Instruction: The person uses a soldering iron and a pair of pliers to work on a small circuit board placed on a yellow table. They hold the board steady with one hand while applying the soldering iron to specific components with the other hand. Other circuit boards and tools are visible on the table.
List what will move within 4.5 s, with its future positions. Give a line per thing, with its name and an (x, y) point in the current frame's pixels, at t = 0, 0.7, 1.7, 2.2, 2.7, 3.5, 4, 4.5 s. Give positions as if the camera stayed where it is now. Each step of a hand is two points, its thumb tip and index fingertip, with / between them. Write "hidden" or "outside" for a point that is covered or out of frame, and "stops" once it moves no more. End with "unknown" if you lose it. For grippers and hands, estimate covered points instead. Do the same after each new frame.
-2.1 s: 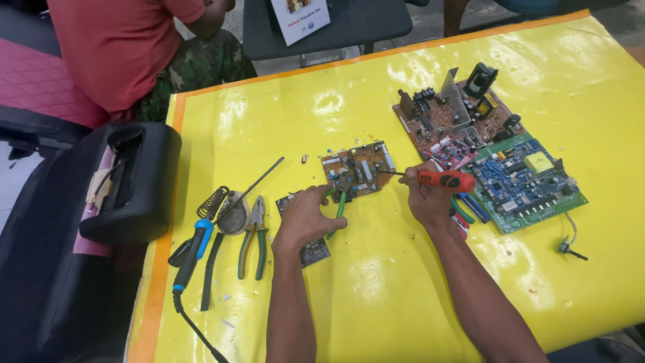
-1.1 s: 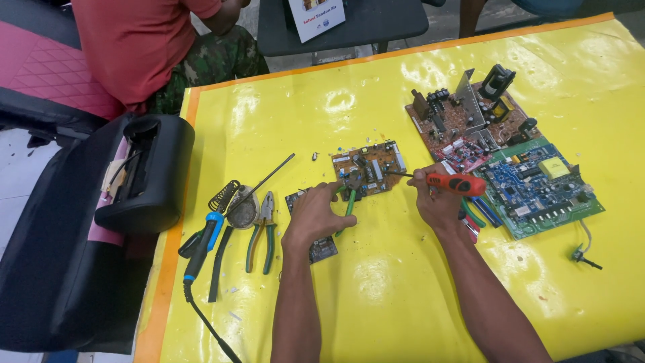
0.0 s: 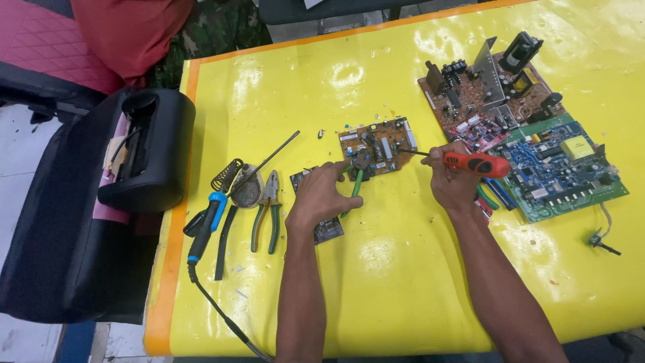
red-handled screwdriver: (459, 160) (459, 160) (445, 165) (450, 163) (445, 165) stops
right hand: (433, 148)/(431, 157) (433, 151)/(431, 159) (420, 152)/(419, 160) stops

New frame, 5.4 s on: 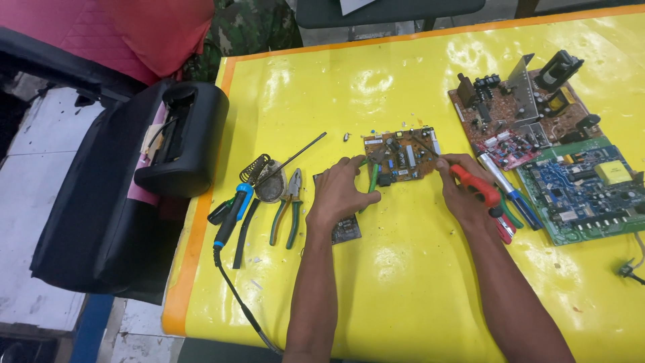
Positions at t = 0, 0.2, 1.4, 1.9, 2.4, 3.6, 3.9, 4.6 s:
green-handled cutting pliers: (373, 174) (371, 172) (391, 173) stops
left hand: (385, 196)/(361, 159) (385, 192)/(358, 157) (402, 191)/(374, 160) (396, 192)/(375, 159) stops

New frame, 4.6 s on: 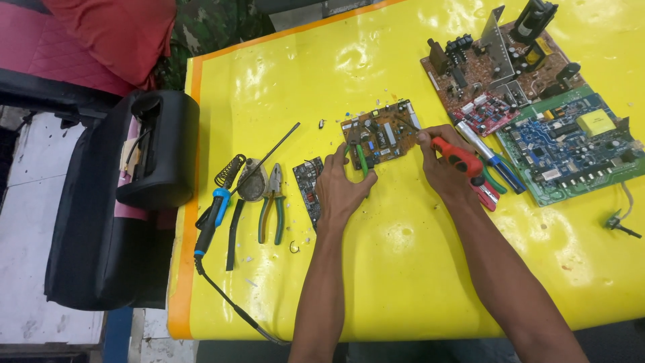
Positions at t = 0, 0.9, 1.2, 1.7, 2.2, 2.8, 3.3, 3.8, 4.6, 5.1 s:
red-handled screwdriver: (444, 148) (450, 145) (447, 146) (457, 144) (456, 145) (455, 147) (458, 146) (463, 146) (457, 145) (457, 145)
right hand: (423, 134)/(422, 138) (428, 130)/(426, 138) (424, 130)/(422, 139) (434, 129)/(433, 135) (435, 128)/(435, 138) stops

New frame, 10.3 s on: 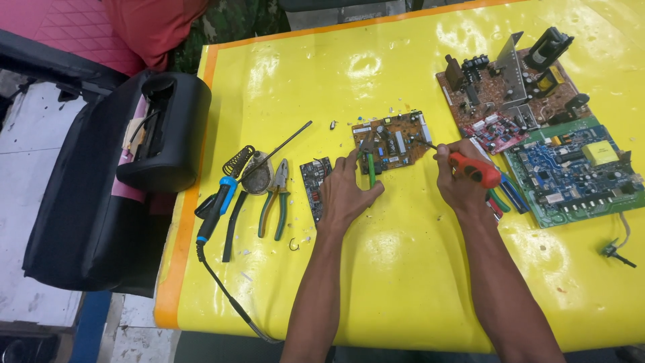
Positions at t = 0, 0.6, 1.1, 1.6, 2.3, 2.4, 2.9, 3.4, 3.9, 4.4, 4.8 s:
red-handled screwdriver: (462, 162) (469, 161) (475, 159) (482, 158) (480, 156) (480, 157) (474, 158) (479, 166) (431, 172) stops
right hand: (443, 146)/(442, 155) (448, 145)/(445, 156) (454, 145)/(451, 154) (458, 144)/(454, 155) (457, 143)/(452, 153) (457, 143)/(453, 151) (452, 144)/(449, 150) (451, 146)/(445, 156) (409, 155)/(409, 163) stops

